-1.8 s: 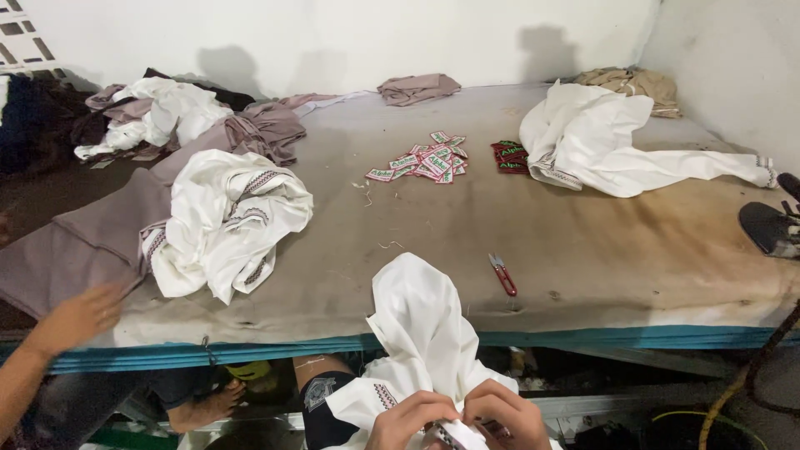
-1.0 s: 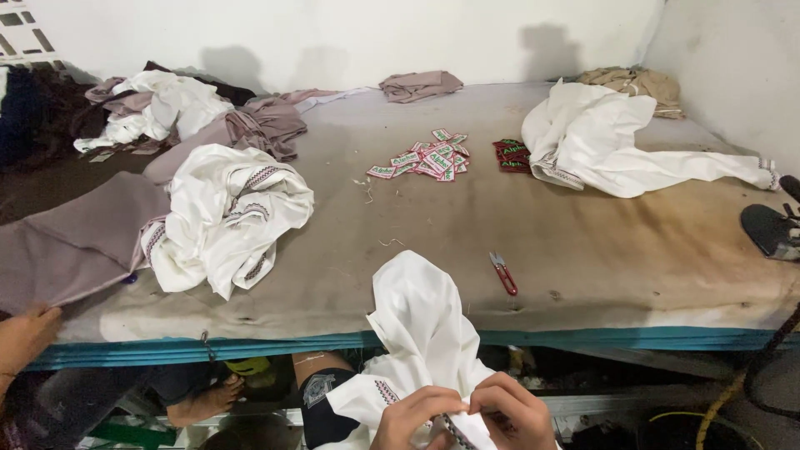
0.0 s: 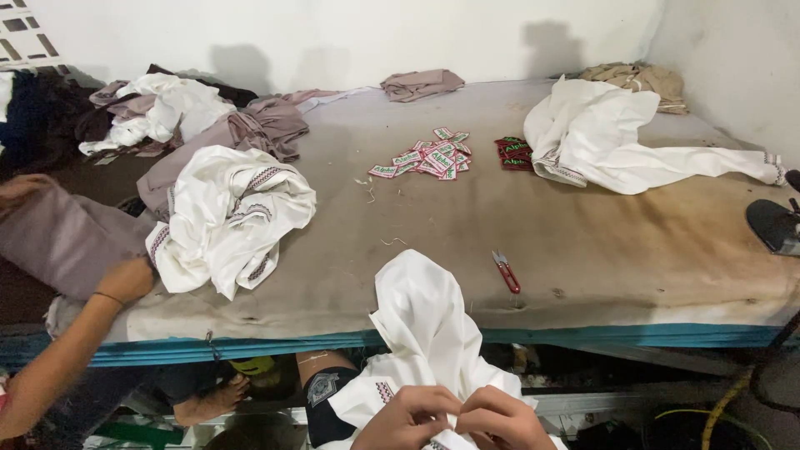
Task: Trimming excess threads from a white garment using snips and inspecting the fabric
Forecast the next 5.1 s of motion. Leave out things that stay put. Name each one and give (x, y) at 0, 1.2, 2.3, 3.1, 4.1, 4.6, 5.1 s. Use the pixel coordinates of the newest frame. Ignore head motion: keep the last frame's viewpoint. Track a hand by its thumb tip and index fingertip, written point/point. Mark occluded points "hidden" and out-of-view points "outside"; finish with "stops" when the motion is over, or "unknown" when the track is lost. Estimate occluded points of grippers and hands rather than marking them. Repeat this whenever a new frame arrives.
white garment with patterned trim: (430, 363) (421, 370) (431, 367) (430, 379) (416, 366) stops
left hand: (453, 421)/(464, 424) (418, 449)/outside (366, 418)/(373, 414) (336, 376)/(348, 380) (415, 400)/(411, 406) (411, 394)/(405, 397) (407, 396)/(412, 402)
right hand: (462, 428)/(459, 433) outside (523, 429)/(506, 362) (523, 352)/(512, 353) (420, 400)/(419, 404) (422, 403)/(420, 407) (417, 399)/(424, 400)

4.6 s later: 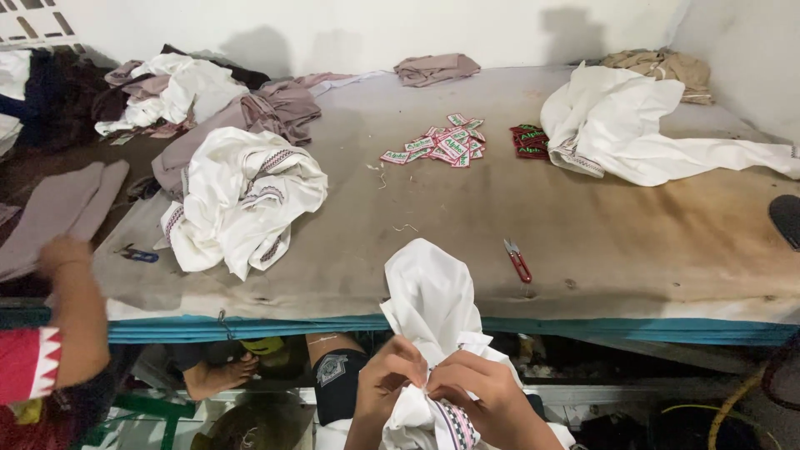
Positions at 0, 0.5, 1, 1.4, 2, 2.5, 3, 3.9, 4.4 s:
white garment with patterned trim: (435, 347) (430, 346) (436, 348) (435, 348) (432, 351) (428, 359) (437, 365) (442, 374) (439, 375)
left hand: (424, 378)/(418, 380) (420, 380)/(424, 385) (434, 395)/(439, 398) (438, 402)/(440, 403) (435, 388)/(436, 383) (427, 394)/(421, 395) (405, 382)/(411, 387) (366, 343)/(362, 351) (363, 360)/(353, 354)
right hand: (434, 386)/(433, 391) (430, 383)/(437, 384) (441, 401)/(446, 407) (441, 411)/(421, 409) (439, 374)/(439, 373) (439, 395)/(447, 376) (496, 367)/(498, 379) (564, 328)/(559, 335) (570, 326)/(573, 324)

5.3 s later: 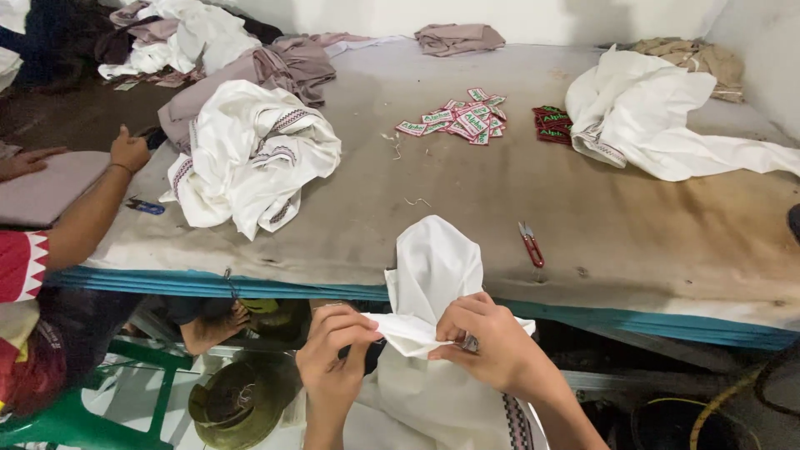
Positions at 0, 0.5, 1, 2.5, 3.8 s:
white garment with patterned trim: (435, 360) (438, 362) (442, 359) (449, 350) (457, 352)
left hand: (371, 328)/(377, 334) (418, 344)/(424, 353) (422, 351)/(409, 337) (449, 338)/(431, 325) (422, 326)/(416, 332)
right hand: (431, 355)/(447, 344) (439, 350)/(448, 348) (450, 317)/(450, 328) (445, 312)/(446, 329) (514, 246)/(512, 249)

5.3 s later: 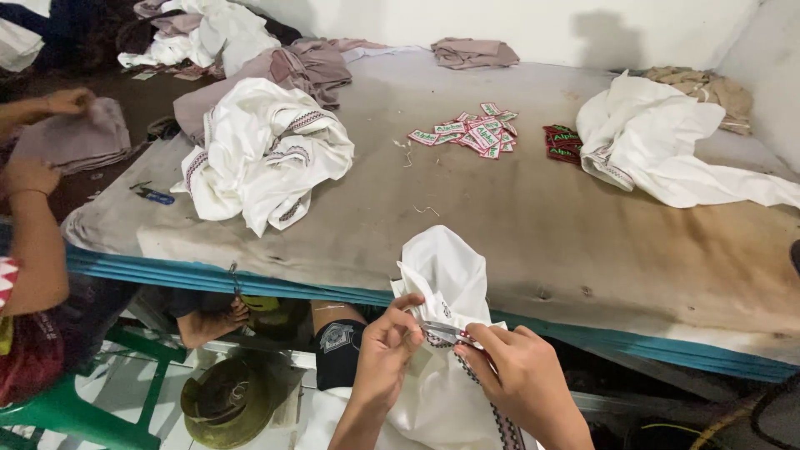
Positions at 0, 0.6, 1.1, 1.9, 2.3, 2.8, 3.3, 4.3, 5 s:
white garment with patterned trim: (441, 356) (452, 336) (447, 342) (436, 346) (449, 331) (459, 327) (458, 327) (459, 316) (459, 318)
red thread snips: (458, 335) (510, 273) (540, 237) stops
left hand: (423, 332)/(415, 336) (399, 330)/(389, 334) (345, 312)/(345, 314) (357, 300)/(357, 277) (459, 340)/(453, 330) (454, 328)/(450, 333) (437, 330)/(438, 335) (444, 329)/(440, 336) (443, 332)/(456, 327)
right hand: (461, 347)/(470, 340) (489, 312)/(493, 312) (486, 271)/(475, 261) (464, 317)/(459, 322) (477, 335)/(474, 328) (479, 345)/(469, 348) (472, 345)/(466, 343) stops

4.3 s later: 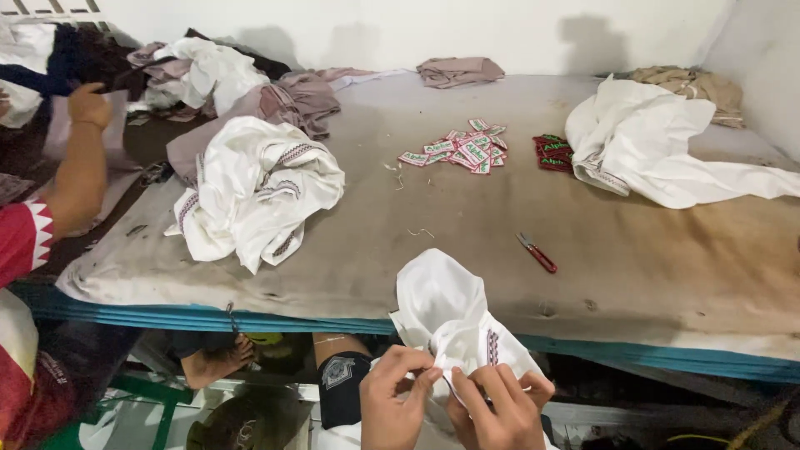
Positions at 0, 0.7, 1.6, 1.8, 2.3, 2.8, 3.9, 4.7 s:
white garment with patterned trim: (452, 350) (455, 351) (453, 369) (455, 373) (439, 378) (442, 374) (447, 354) (441, 356)
left hand: (439, 365)/(435, 373) (440, 365)/(454, 359) (431, 366)/(438, 377) (470, 407)/(451, 374) (454, 391)/(449, 359) (449, 390)/(446, 359) (453, 388)/(454, 384) (444, 371)/(450, 379)
right hand: (464, 381)/(455, 379) (467, 378)/(459, 376) (496, 317)/(482, 313) (499, 297)/(487, 291) (463, 361)/(448, 356) (464, 381)/(465, 375) (470, 402)/(472, 394) (460, 386)/(471, 384)

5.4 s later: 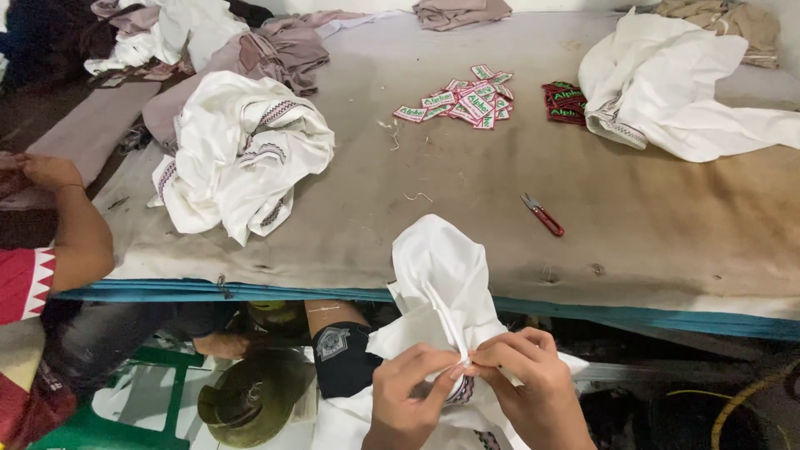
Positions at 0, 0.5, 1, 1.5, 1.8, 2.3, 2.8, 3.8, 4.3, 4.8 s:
left hand: (459, 367)/(464, 368) (469, 381)/(472, 384) (454, 378)/(460, 367) (436, 392)/(440, 388) (430, 405)/(435, 399) (444, 419)/(457, 425) (443, 410)/(454, 416) (421, 385)/(438, 396) (425, 400)/(441, 409) (430, 388)/(441, 395)
right hand: (468, 367)/(480, 373) (476, 367)/(473, 364) (469, 367)/(466, 369) (474, 383)/(470, 360) (495, 398)/(472, 402) (507, 419)/(494, 432) (483, 445)/(483, 447) (484, 427)/(469, 433) (479, 448)/(463, 427) (512, 423)/(495, 413)

